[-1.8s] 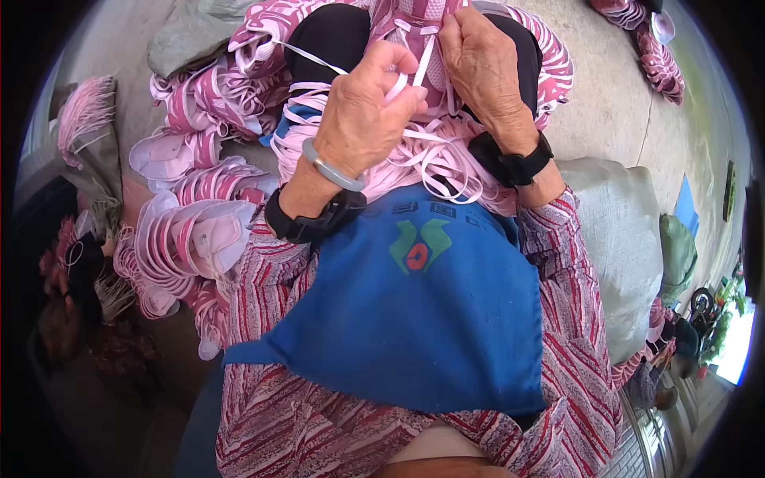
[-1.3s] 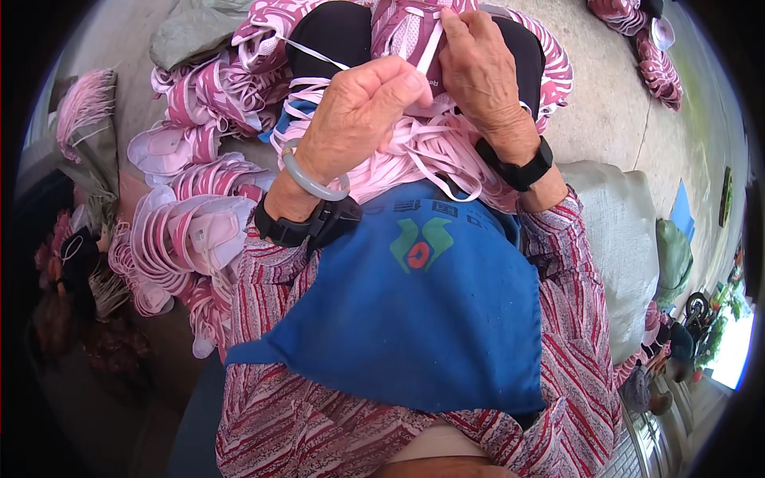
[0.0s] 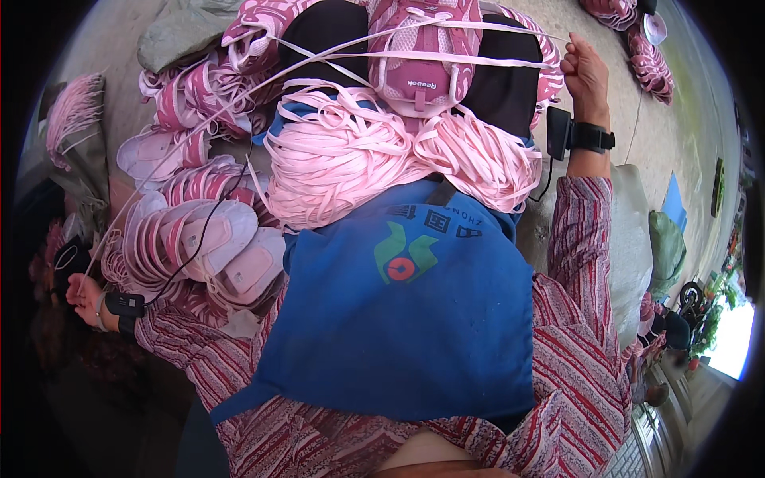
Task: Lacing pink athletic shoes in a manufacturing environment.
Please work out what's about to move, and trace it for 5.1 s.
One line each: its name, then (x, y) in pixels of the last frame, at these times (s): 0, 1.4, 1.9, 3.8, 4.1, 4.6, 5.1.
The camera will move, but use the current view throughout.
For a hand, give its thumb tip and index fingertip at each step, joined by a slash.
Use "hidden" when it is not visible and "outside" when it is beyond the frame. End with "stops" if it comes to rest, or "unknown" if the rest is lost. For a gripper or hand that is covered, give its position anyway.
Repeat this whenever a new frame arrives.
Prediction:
pink Reebok shoe upper: (423, 42) (423, 42) (423, 42) (427, 47) (428, 40) (450, 46) (459, 66)
light pink shoelace: (428, 24) (410, 23) (422, 26) (425, 21) (429, 15) (456, 21) (451, 17)
left hand: (65, 298)/(64, 287) (334, 37)/(333, 28) (363, 54)/(369, 51) (399, 27)/(402, 8) (403, 11)/outside (420, 22)/(424, 15) (460, 40)/(454, 26)
right hand: (574, 33)/(569, 32) (493, 46)/(484, 34) (492, 65)/(489, 59) (468, 48)/(464, 38) (454, 42)/(450, 35) (488, 28)/(493, 31) (467, 24)/(475, 27)

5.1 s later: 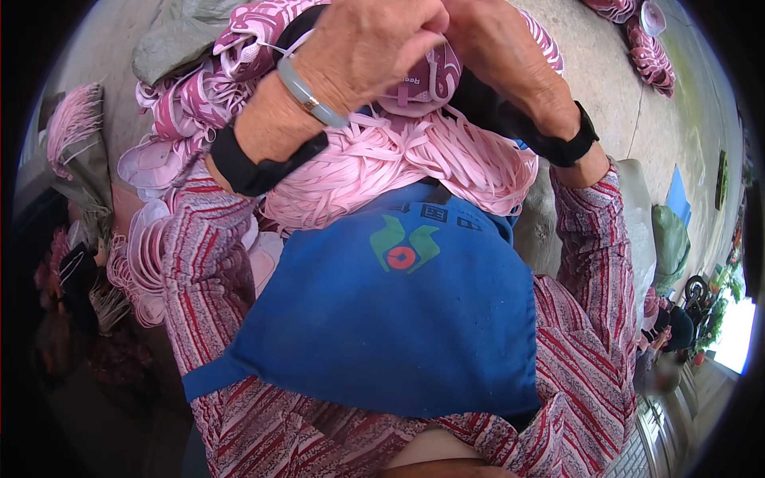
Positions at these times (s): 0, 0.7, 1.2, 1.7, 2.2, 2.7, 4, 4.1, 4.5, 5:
pink Reebok shoe upper: (438, 66) (432, 52) (428, 18) (407, 44) stops
light pink shoelace: (431, 15) (424, 10) (416, 10) (399, 10) (443, 51) (444, 76) (445, 72) (454, 68) (425, 47) (448, 50)
left hand: (437, 38)/(429, 25) (435, 33)/(431, 17) (441, 34)/(435, 26) (471, 230)/(483, 227) (437, 14)/(481, 33) (475, 180)/(479, 176) (470, 204)/(469, 200) (442, 171)/(441, 165) (424, 65)/(422, 85) (474, 171)/(462, 201)
right hand: (447, 21)/(456, 24) (456, 42)/(445, 12) (452, 51)/(447, 24) (402, 102)/(390, 65) unknown

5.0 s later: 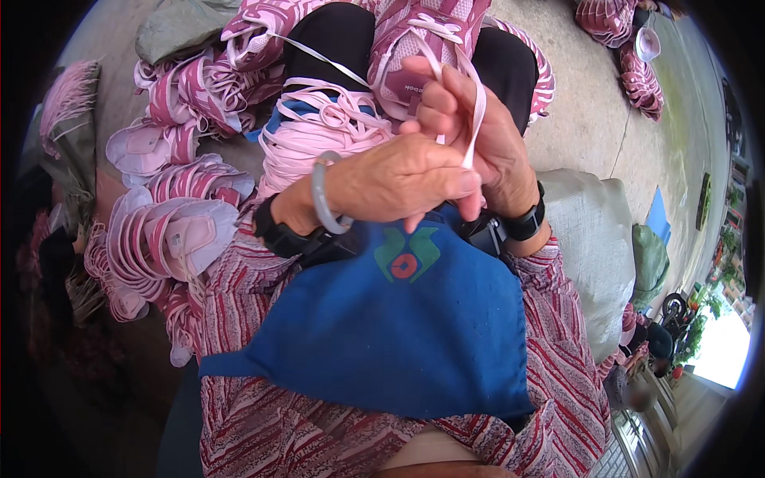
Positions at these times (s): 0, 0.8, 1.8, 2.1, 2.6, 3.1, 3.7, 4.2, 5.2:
pink Reebok shoe upper: (428, 39) (428, 39) (428, 39) (428, 39) (428, 39) (428, 39) (426, 53) (431, 59) (445, 65)
light pink shoelace: (461, 65) (432, 45) (423, 47) (430, 42) (411, 39) (431, 40) (436, 41) (443, 48) (453, 44)
left hand: (478, 184)/(461, 214) (55, 204)/(57, 202) (369, 46)/(365, 49) (359, 22)/(358, 24) (352, 52)/(358, 48) (379, 34)/(379, 33) (391, 28)/(386, 30) (410, 52)/(404, 33) (425, 59)/(425, 49)
right hand: (452, 66)/(411, 71) (536, 111)/(532, 95) (458, 81)/(461, 66) (508, 85)/(500, 72) (406, 114)/(405, 93) (478, 99)/(477, 92) (460, 129)/(448, 100) (481, 114)/(482, 107) (485, 63)/(489, 64)

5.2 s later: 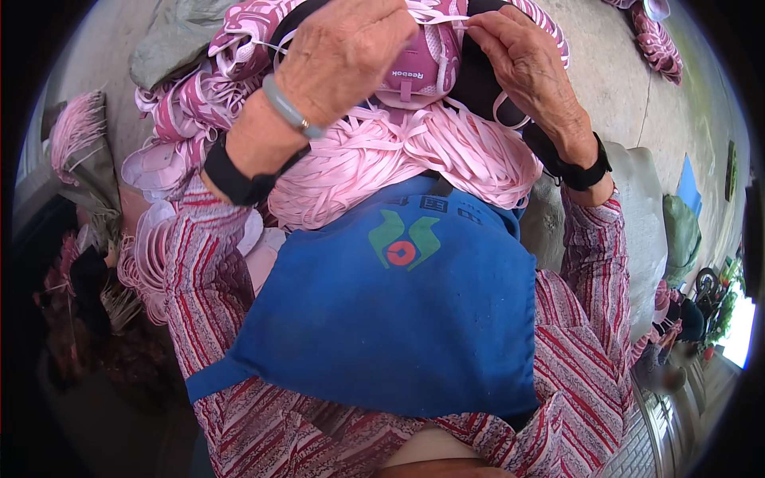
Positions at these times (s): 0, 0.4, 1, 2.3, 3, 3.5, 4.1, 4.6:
pink Reebok shoe upper: (430, 42) (438, 48) (437, 47) (404, 31) stops
light pink shoelace: (438, 18) (438, 15) (425, 11) (432, 80) (394, 106) (433, 69) (418, 61) (399, 40)
left hand: (408, 39)/(406, 29) (438, 32)/(433, 26) (444, 30)/(437, 25) (488, 213)/(491, 202) (421, 252)/(411, 250) (395, 46)/(402, 48) (380, 17)/(383, 26) (370, 52)/(380, 88)
right hand: (477, 33)/(482, 33) (469, 35)/(477, 39) (467, 43)/(464, 41) (383, 362)/(371, 334) (411, 71)/(374, 95) (451, 105)/(445, 141) (432, 146)/(429, 164) (390, 155)/(400, 143)

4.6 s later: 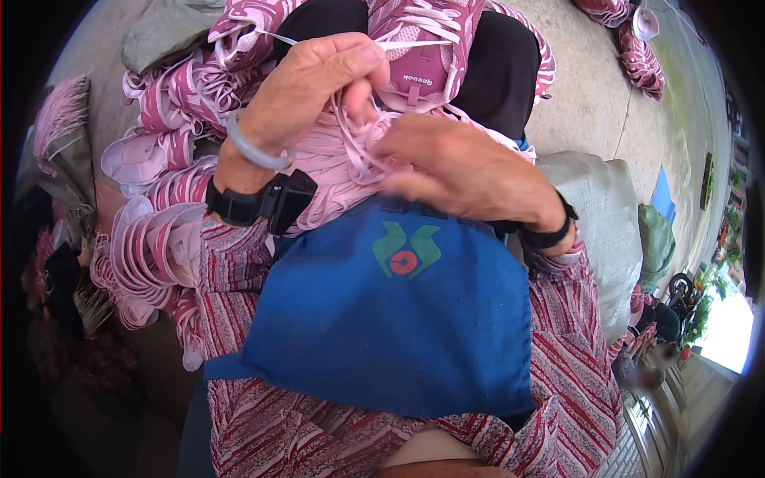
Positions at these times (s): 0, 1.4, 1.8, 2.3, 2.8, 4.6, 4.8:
pink Reebok shoe upper: (422, 36) (422, 36) (422, 36) (422, 36) (421, 43) (441, 47) (439, 47)
light pink shoelace: (416, 43) (432, 39) (429, 36) (424, 39) (429, 31) (447, 38) (446, 37)
left hand: (388, 51)/(391, 88) (55, 161)/(62, 143) (367, 75)/(378, 54) (371, 59)/(367, 59) (385, 21)/(385, 19) (391, 20)/(376, 24) (395, 19)/(384, 22)
right hand: (394, 157)/(402, 146) (565, 67)/(565, 59) (481, 114)/(481, 102) (521, 86)/(521, 79) (491, 96)/(488, 87) (491, 64)/(494, 57) (492, 59)/(493, 54)

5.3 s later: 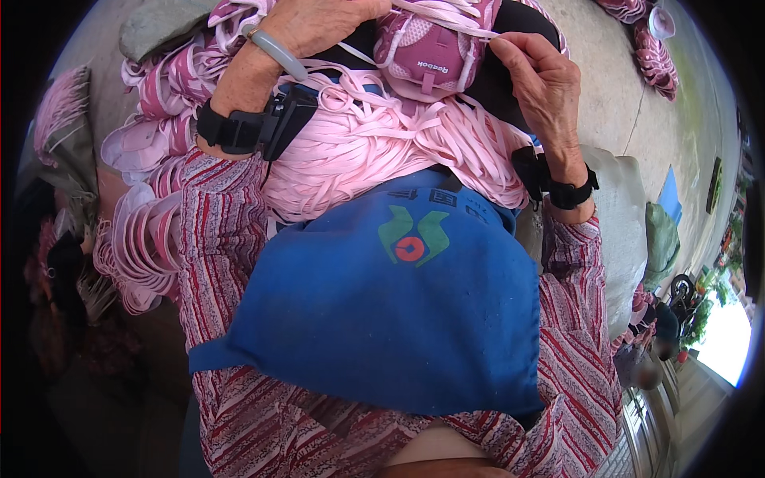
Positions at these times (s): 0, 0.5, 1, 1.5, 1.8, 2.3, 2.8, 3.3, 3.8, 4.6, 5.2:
pink Reebok shoe upper: (439, 31) (442, 33) (443, 25) (434, 16) (433, 10) (429, 16) (429, 16) (429, 16) (426, 9) (422, 13) (419, 13)
light pink shoelace: (447, 20) (451, 21) (451, 12) (436, 4) (436, 4) (461, 26) (440, 22) (430, 14) (430, 14) (424, 15) (415, 17)
left hand: (389, 4)/(378, 9) (409, 7)/(397, 5) (417, 31)/outside (386, 18)/outside (395, 19)/(423, 7) (417, 55)/(419, 47) (439, 177)/(430, 164) (394, 81)/(403, 71) (395, 32)/(390, 23) (385, 32)/(395, 24) (394, 26)/(394, 15)
right hand: (496, 43)/(498, 39) (497, 38)/(495, 35) (464, 57)/(494, 37) (479, 50)/(490, 30) (466, 44)/(473, 40) (411, 245)/(407, 234) (502, 133)/(493, 140) (485, 8)/outside (458, 53)/(449, 37) (432, 46)/(434, 34) (427, 41)/(435, 33)

